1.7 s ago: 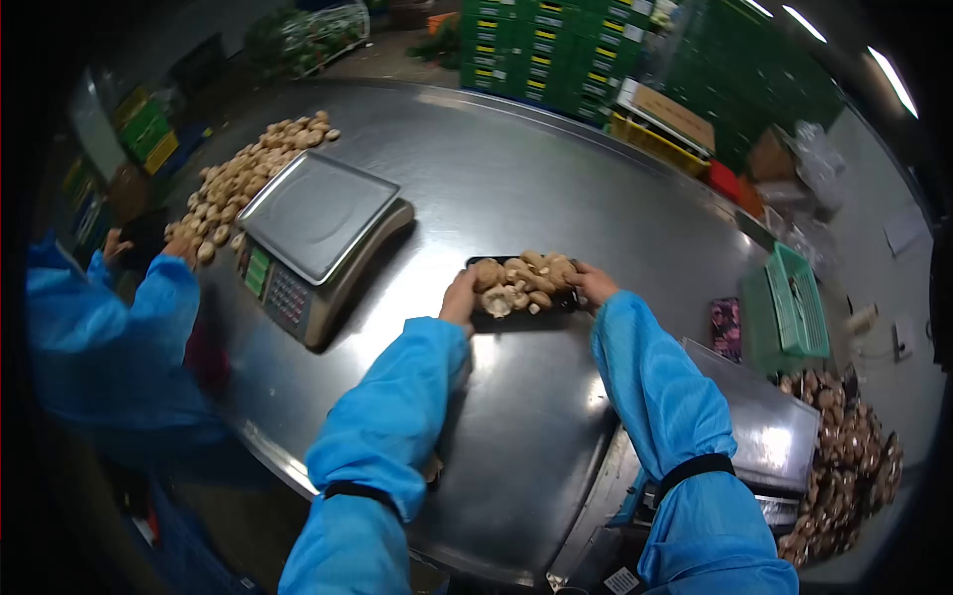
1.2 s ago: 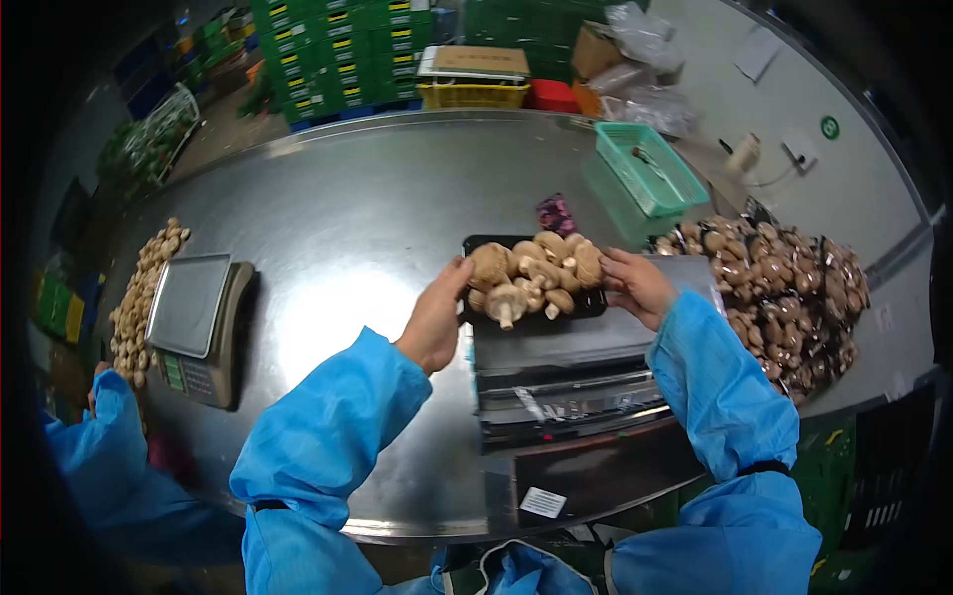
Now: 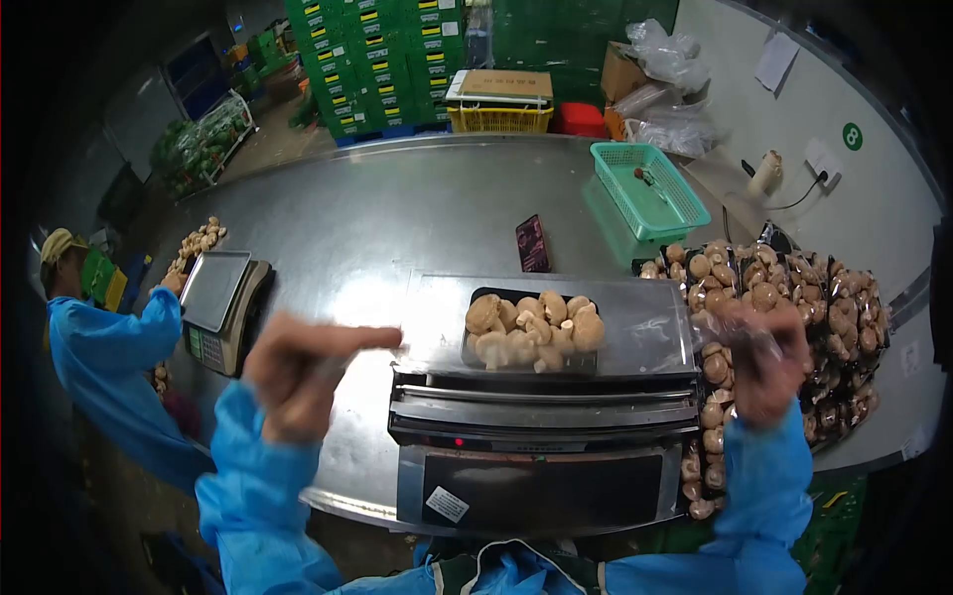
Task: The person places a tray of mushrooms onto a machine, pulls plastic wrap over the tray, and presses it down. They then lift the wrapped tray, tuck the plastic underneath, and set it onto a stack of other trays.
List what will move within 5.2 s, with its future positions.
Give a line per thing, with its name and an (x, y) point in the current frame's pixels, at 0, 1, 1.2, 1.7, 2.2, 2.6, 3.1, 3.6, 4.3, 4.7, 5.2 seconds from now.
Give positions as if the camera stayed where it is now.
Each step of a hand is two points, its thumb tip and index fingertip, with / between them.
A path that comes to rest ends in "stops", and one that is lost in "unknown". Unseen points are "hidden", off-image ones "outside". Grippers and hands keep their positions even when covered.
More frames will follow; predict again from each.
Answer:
black tray of small mushrooms: (533, 330) (526, 473) (527, 487) (545, 500) (576, 530) outside outside (750, 446) (755, 426) (748, 422) (734, 414)
clear plastic wrap: (551, 339) (529, 461) (525, 482) (530, 485) (542, 404) stops
left hand: (346, 351)/(352, 345) (445, 437)/(466, 450) (450, 470)/(459, 471) (443, 474)/(442, 489) (537, 476)/(531, 475) (557, 584)/(585, 583) (529, 554)/(556, 567) (648, 542)/(668, 506) (313, 444)/(316, 431) (236, 422)/(246, 422) (228, 400)/(245, 398)
right hand: (744, 340)/(745, 328) (603, 444)/(588, 449) (625, 467)/(609, 470) (625, 481)/(618, 491) (610, 523)/(602, 528) outside outside/(583, 579) (788, 469)/(781, 456) (809, 389)/(815, 381) (323, 434)/(331, 408) (302, 413)/(312, 374)

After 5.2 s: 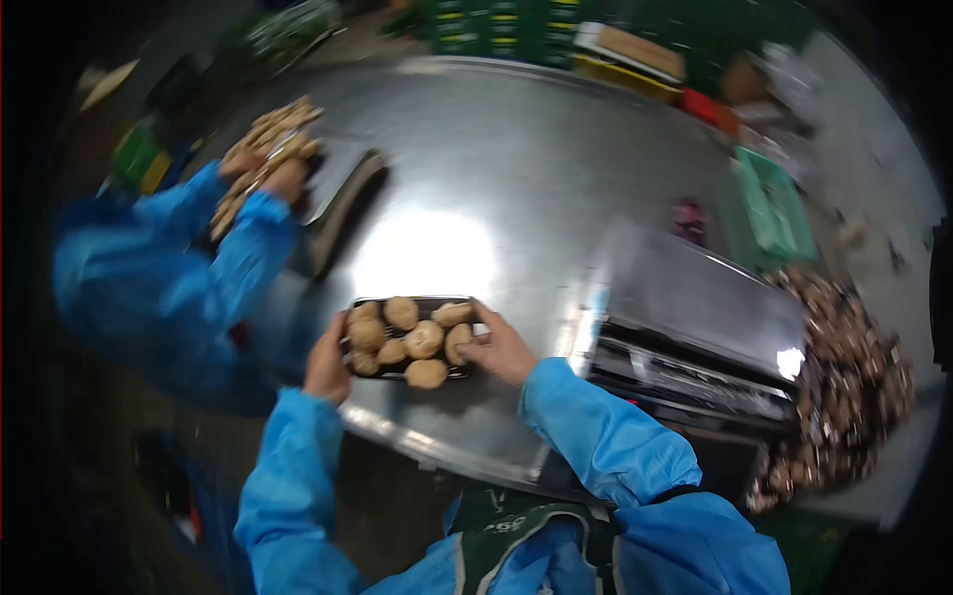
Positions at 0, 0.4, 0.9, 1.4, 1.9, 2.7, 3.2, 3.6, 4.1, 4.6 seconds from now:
black tray of small mushrooms: (818, 427) (835, 408) (845, 397) (869, 409) (858, 476) (850, 466) (854, 463) (873, 452) hidden hidden
black tray of round mushrooms: (411, 339) (700, 296) (735, 305) (735, 305) (735, 305) (735, 305) (735, 305) (728, 304) (738, 321) (738, 321)
left hand: (335, 315)/(356, 315) (669, 235)/(664, 251) (694, 262)/(675, 267) (683, 269)/(679, 265) (708, 241)/(702, 243) (661, 233)/(657, 231) (662, 241)/(657, 241) (703, 237)/(684, 248) (638, 334)/(657, 319) (679, 359)/(677, 358)
right hand: (459, 349)/(471, 300) (762, 325)/(758, 286) (807, 411)/(831, 374) (860, 429)/(862, 408) (842, 504)/(849, 490) (842, 477)/(840, 474) (854, 468)/(853, 465) (777, 300)/(764, 290) (794, 402)/(789, 381) (797, 392)/(795, 392)

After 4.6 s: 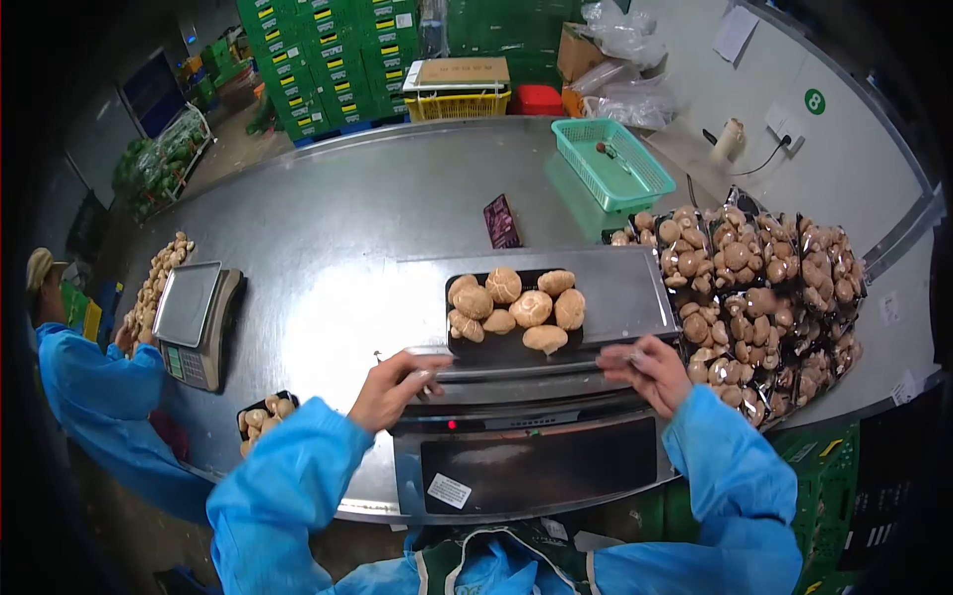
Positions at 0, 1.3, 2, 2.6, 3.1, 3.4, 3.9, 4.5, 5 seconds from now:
black tray of round mushrooms: (515, 311) (530, 465) (543, 497) (543, 499) (538, 512) (561, 504) (572, 569) (507, 562) (746, 412)
clear plastic wrap: (521, 372) (530, 457) (525, 486) (518, 484) (525, 502) (539, 498) (522, 379) stops
left hand: (429, 377)/(432, 376) (452, 449)/(468, 455) (420, 477)/(424, 486) (484, 459)/(480, 458) (422, 480)/(421, 491) (487, 448)/(480, 450) (547, 524)/(550, 522) (505, 535)/(525, 531) (525, 465)/(543, 461)
right hand: (635, 355)/(633, 356) (599, 427)/(586, 430) (632, 472)/(626, 487) (602, 484)/(584, 474) (633, 495)/(628, 505) (631, 503)/(626, 507) (599, 564)/(589, 569) (540, 577)/(515, 516) (762, 435)/(756, 435)

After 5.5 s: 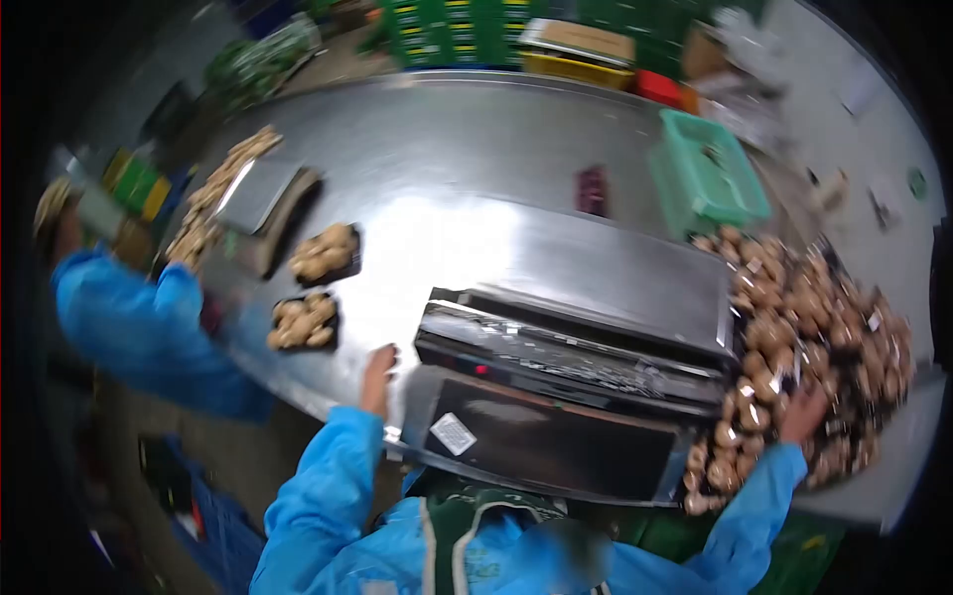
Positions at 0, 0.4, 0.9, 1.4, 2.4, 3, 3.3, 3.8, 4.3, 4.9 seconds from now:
black tray of mixed-size mushrooms: (304, 321) (304, 321) (304, 321) (305, 322) (488, 258) (497, 262) stops
clear plastic wrap: (573, 354) (573, 354) (573, 354) (573, 354) (573, 354) (573, 354) (573, 354) (499, 342) (496, 333) (512, 255)
steel film wrapping machine: (573, 354) (569, 347) (501, 336) stops
left hand: (386, 349)/(392, 346) (416, 358)/(430, 360) (354, 346)/(370, 350) (263, 314)/(273, 313) (428, 211)/(441, 224) (416, 219)/(428, 230) (406, 219)/(424, 226) (352, 281)/(365, 271) (361, 295)/(364, 297) (426, 214)/(458, 187)
right hand: (804, 383)/(815, 375) (748, 364)/(744, 356) (686, 330)/(695, 332) (316, 305)/(344, 290) (550, 240)/(549, 242) (570, 270)/(570, 262) (564, 270)/(567, 255) (615, 339)/(601, 300) (600, 345)/(603, 349) (576, 233)/(559, 202)

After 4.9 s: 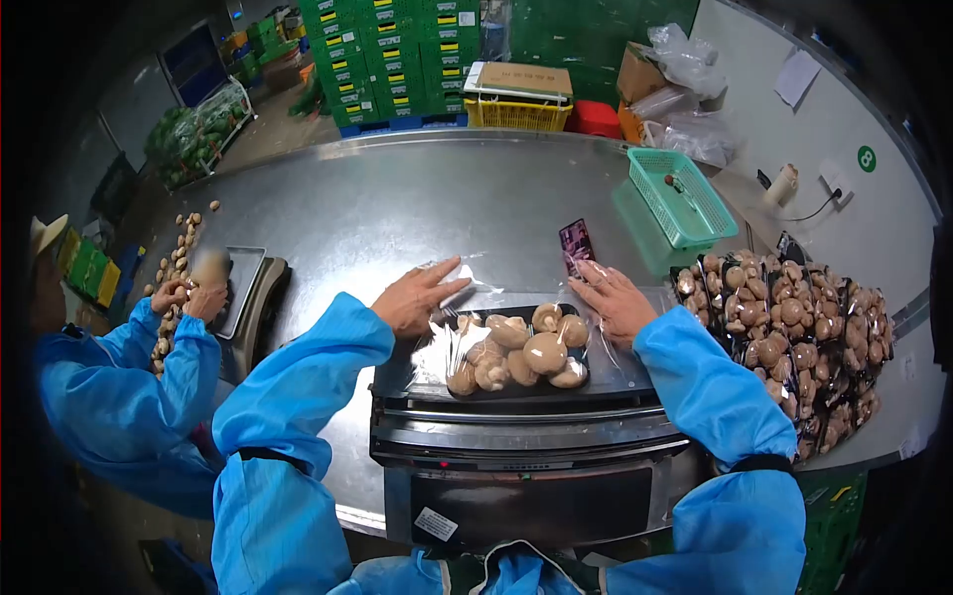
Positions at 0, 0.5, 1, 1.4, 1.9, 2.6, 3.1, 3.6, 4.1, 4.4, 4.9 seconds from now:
black tray of mixed-size mushrooms: (517, 351) (533, 453) (519, 501) (551, 544) (573, 540) outside (716, 477) (712, 372) hidden hidden hidden
black tray of large mushrooms: (315, 356) (315, 356) (315, 356) (315, 356) (315, 356) (315, 356) (315, 356) (315, 356) (331, 355) (321, 354) (451, 321)
clear plastic wrap: (517, 330) (534, 440) (517, 487) (545, 531) (518, 422) stops
left hand: (436, 313)/(467, 280) (453, 424)/(475, 433) (451, 497)/(453, 494) (456, 523)/(455, 535) (543, 494)/(540, 493) outside/(531, 590) (679, 473)/(692, 457) (331, 418)/(331, 402) (276, 347)/(283, 355) (266, 342)/(279, 346) (373, 295)/(397, 301)
right hand: (594, 308)/(575, 281) (617, 411)/(597, 424) (601, 485)/(599, 484) (651, 524)/(642, 539) (616, 546)/(603, 542) outside/(603, 592) (735, 481)/(721, 464) (723, 368)/(717, 362) (307, 325)/(330, 301) (321, 329)/(338, 313) (494, 290)/(504, 279)

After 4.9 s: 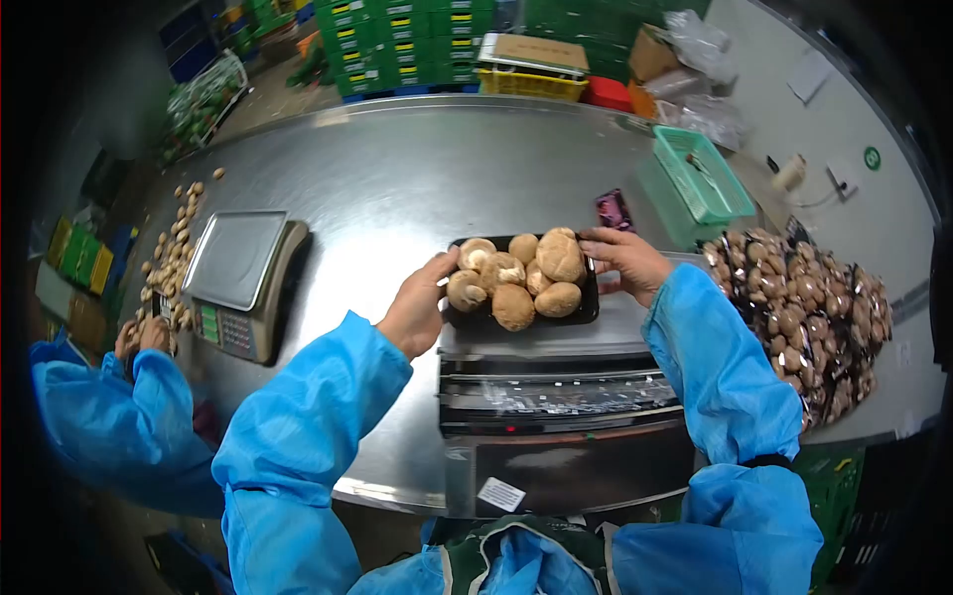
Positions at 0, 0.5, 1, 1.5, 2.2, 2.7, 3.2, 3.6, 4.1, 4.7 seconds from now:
black tray of large mushrooms: (520, 280) (574, 310) (574, 310) (574, 310) (571, 489) (572, 479) (596, 500) (594, 583) (611, 555) (756, 325)
clear plastic wrap: (558, 394) (575, 387) (576, 389) (560, 288) (565, 477) (566, 469) (585, 388) stops
left hand: (454, 248)/(471, 256) (485, 370)/(508, 350) (491, 392)/(487, 393) (488, 260)/(532, 237) (514, 478)/(526, 474) (508, 475)/(508, 489) (577, 462)/(571, 462) (575, 559)/(587, 554) (590, 544)/(603, 523) (622, 496)/(636, 459)
right hand: (583, 245)/(579, 237) (705, 367)/(692, 347) (717, 374)/(714, 380) (652, 260)/(632, 239) (646, 461)/(637, 458) (664, 454)/(659, 464) (632, 500)/(625, 488) (626, 568)/(629, 563) (666, 551)/(642, 524) (777, 343)/(773, 328)

